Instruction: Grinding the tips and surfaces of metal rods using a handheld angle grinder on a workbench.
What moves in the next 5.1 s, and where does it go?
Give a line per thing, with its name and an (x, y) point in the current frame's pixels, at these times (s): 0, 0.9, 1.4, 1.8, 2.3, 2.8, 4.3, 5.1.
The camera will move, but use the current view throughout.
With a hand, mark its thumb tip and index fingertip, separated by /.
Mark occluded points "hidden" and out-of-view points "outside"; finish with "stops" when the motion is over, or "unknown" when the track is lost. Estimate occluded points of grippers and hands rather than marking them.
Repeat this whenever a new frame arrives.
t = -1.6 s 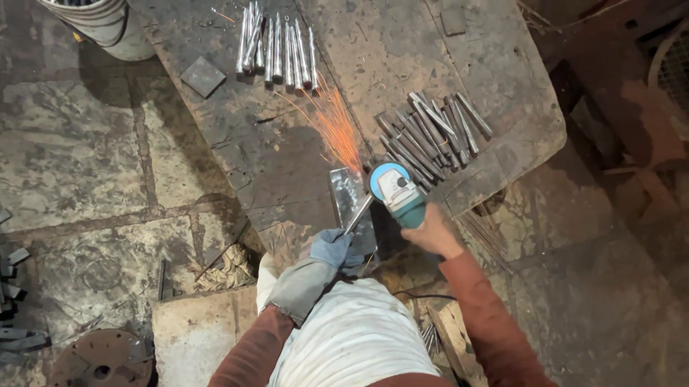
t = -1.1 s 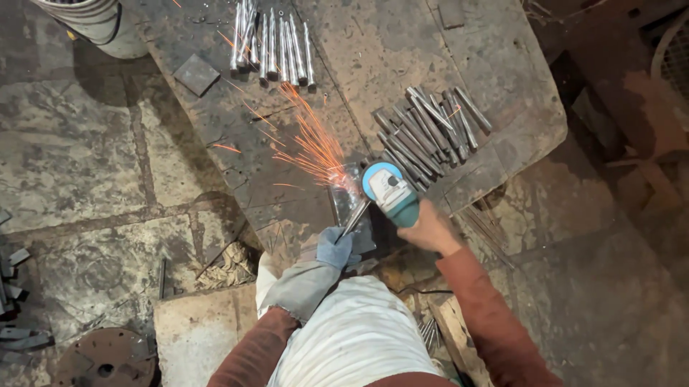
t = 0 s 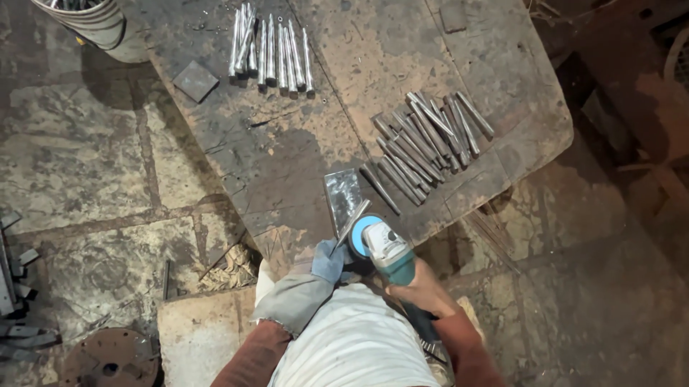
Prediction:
teal angle grinder with blue disc: (395, 261) (393, 260) (398, 251) (398, 250) (411, 235) (407, 231) (379, 229) (395, 217)
right hand: (389, 288)/(390, 263) (386, 288)/(385, 264) (389, 276)/(391, 263) (387, 277)/(390, 260) (400, 261)/(403, 245) (397, 257)/(402, 240) (384, 250)/(393, 217) (392, 245)/(410, 223)

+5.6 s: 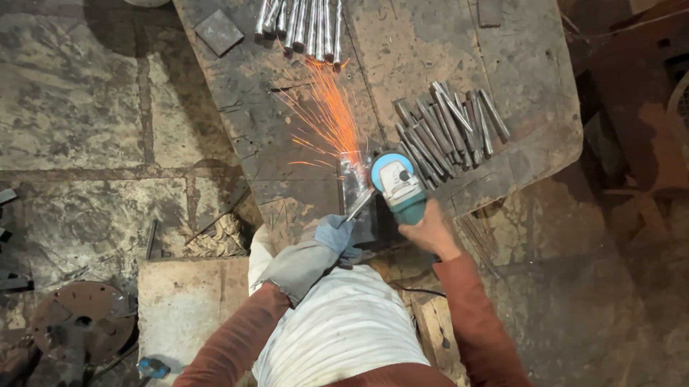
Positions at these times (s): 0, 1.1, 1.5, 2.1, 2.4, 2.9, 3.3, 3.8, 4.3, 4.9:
teal angle grinder with blue disc: (407, 200) (425, 192) (397, 245) (397, 237) (397, 234) (398, 237) (398, 232) (415, 212) (408, 198) (390, 211)
metal rod: (358, 207) (358, 203) (352, 209) (346, 213) (346, 211) (350, 206) (350, 207) (353, 195) (354, 200) (352, 210)
left hand: (350, 225)/(348, 231) (345, 223)/(347, 232) (340, 231)/(338, 233) (340, 231)/(338, 237) (341, 227)/(341, 235) (340, 226)/(339, 235) (341, 225)/(339, 233) (332, 211)/(337, 224) (339, 213)/(342, 225) (352, 217)/(346, 229)
right hand: (401, 227)/(418, 207) (418, 217)/(434, 202) (389, 269)/(393, 243) (384, 263)/(386, 245) (384, 264)/(385, 242) (387, 261)/(388, 243) (386, 259)/(386, 243) (404, 241)/(409, 227) (400, 223)/(411, 205) (394, 235)/(400, 217)

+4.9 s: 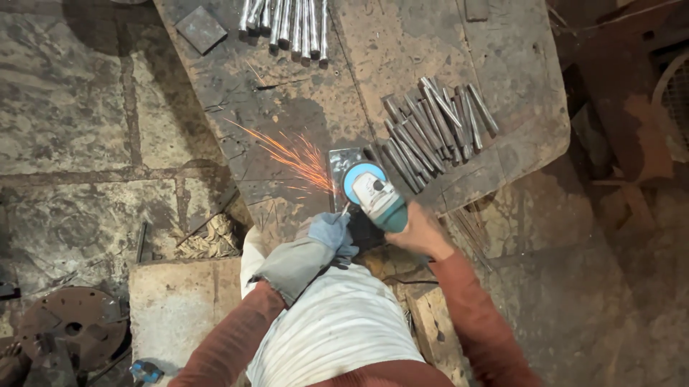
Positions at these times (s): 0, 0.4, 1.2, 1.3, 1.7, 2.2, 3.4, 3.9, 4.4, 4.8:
teal angle grinder with blue disc: (385, 209) (392, 198) (400, 195) (391, 197) (393, 195) (400, 192) (416, 179) (393, 227) stops
metal rod: (347, 209) (350, 202) (351, 198) (348, 199) (350, 198) (351, 195) (353, 184) (345, 200) stops
left hand: (347, 216)/(341, 227) (344, 216)/(338, 225) (330, 237)/(339, 222) (340, 214)/(341, 224) (342, 216)/(341, 226) (340, 221)/(335, 223) stops
right hand: (389, 233)/(395, 215) (393, 223)/(400, 202) (394, 222)/(405, 202) (390, 223)/(406, 199) (390, 221)/(405, 193) (394, 218)/(401, 198) (412, 204)/(424, 190) (383, 253)/(385, 234) stops

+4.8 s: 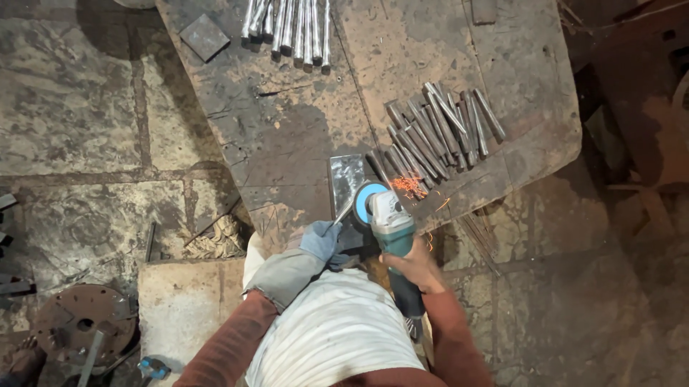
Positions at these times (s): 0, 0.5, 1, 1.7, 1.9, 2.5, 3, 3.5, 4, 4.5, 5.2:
teal angle grinder with blue disc: (395, 232) (389, 241) (409, 226) (388, 217) (398, 203) (396, 199) (404, 190) (402, 240) (386, 242) (387, 241) (399, 239)
metal rod: (347, 209) (342, 212) (348, 202) (339, 211) (343, 203) (346, 202) (352, 195) (347, 202) (338, 209) (346, 200) (348, 186)
left hand: (339, 226)/(337, 230) (338, 225)/(336, 237) (329, 218)/(331, 234) (331, 216)/(343, 241) (330, 214)/(336, 234) (336, 213)/(335, 230) (338, 211)/(339, 225) (330, 211)/(331, 212) (329, 214)/(326, 212) (334, 209)/(330, 213) (330, 203)/(329, 196)
right hand: (382, 262)/(384, 242) (381, 267)/(382, 244) (398, 251)/(403, 235) (387, 240)/(395, 215) (392, 232)/(401, 212) (389, 227)/(404, 204) (397, 220)/(407, 200) (395, 266)/(401, 243) (382, 270)/(390, 248) (384, 269)/(390, 245) (393, 267)/(399, 245)

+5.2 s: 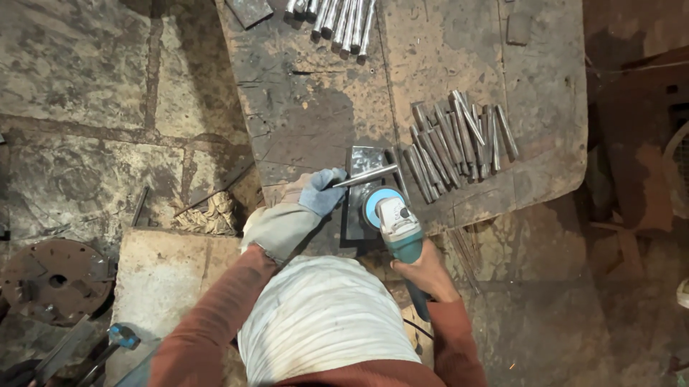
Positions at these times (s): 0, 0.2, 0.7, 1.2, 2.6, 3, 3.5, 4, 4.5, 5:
teal angle grinder with blue disc: (404, 238) (400, 231) (394, 221) (393, 222) (386, 224) (387, 228) (394, 235) (387, 227) (387, 224) (398, 240)
metal rod: (364, 177) (364, 180) (362, 176) (362, 172) (341, 186) (357, 174) (356, 184) (347, 186) (353, 175) (351, 187)
left hand: (344, 190)/(343, 184) (346, 186)/(343, 183) (343, 183)/(343, 183) (344, 182)/(343, 183) (335, 190)/(336, 191) (335, 184)/(336, 191) (332, 195)/(333, 201) (312, 189)/(314, 193) (342, 180)/(342, 183) (341, 192)/(333, 193)
right hand: (394, 263)/(402, 243) (390, 257)/(397, 244) (385, 246)/(393, 239) (386, 247)/(393, 236) (377, 249)/(387, 223) (380, 254)/(390, 234) (384, 260)/(392, 245) (379, 253)/(385, 233) (380, 248)/(389, 237) (386, 265)/(393, 246)

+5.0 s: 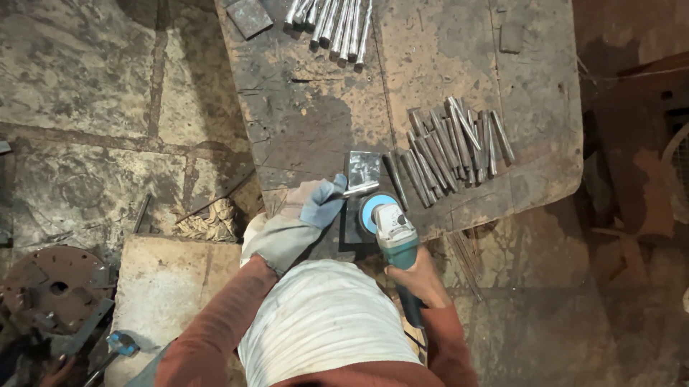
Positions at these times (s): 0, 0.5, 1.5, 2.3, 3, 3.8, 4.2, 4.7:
teal angle grinder with blue disc: (399, 244) (391, 236) (396, 241) (391, 230) (390, 244) (386, 235) stops
metal rod: (353, 191) (345, 195) (349, 193) (352, 185) (346, 196) (349, 188) (337, 189) (338, 197)
left hand: (343, 197)/(335, 198) (338, 203)/(335, 201) (340, 199)/(330, 204) (337, 202)/(333, 202) (340, 200)/(337, 202) (327, 189)/(329, 198) (335, 192)/(334, 188) (337, 204)/(333, 199)
right hand: (387, 269)/(395, 250) (381, 261)/(387, 243) (385, 267)/(391, 257) (381, 254)/(388, 244) (378, 267)/(386, 244) (375, 258)/(382, 241) (380, 265)/(387, 251) (377, 262)/(386, 238)

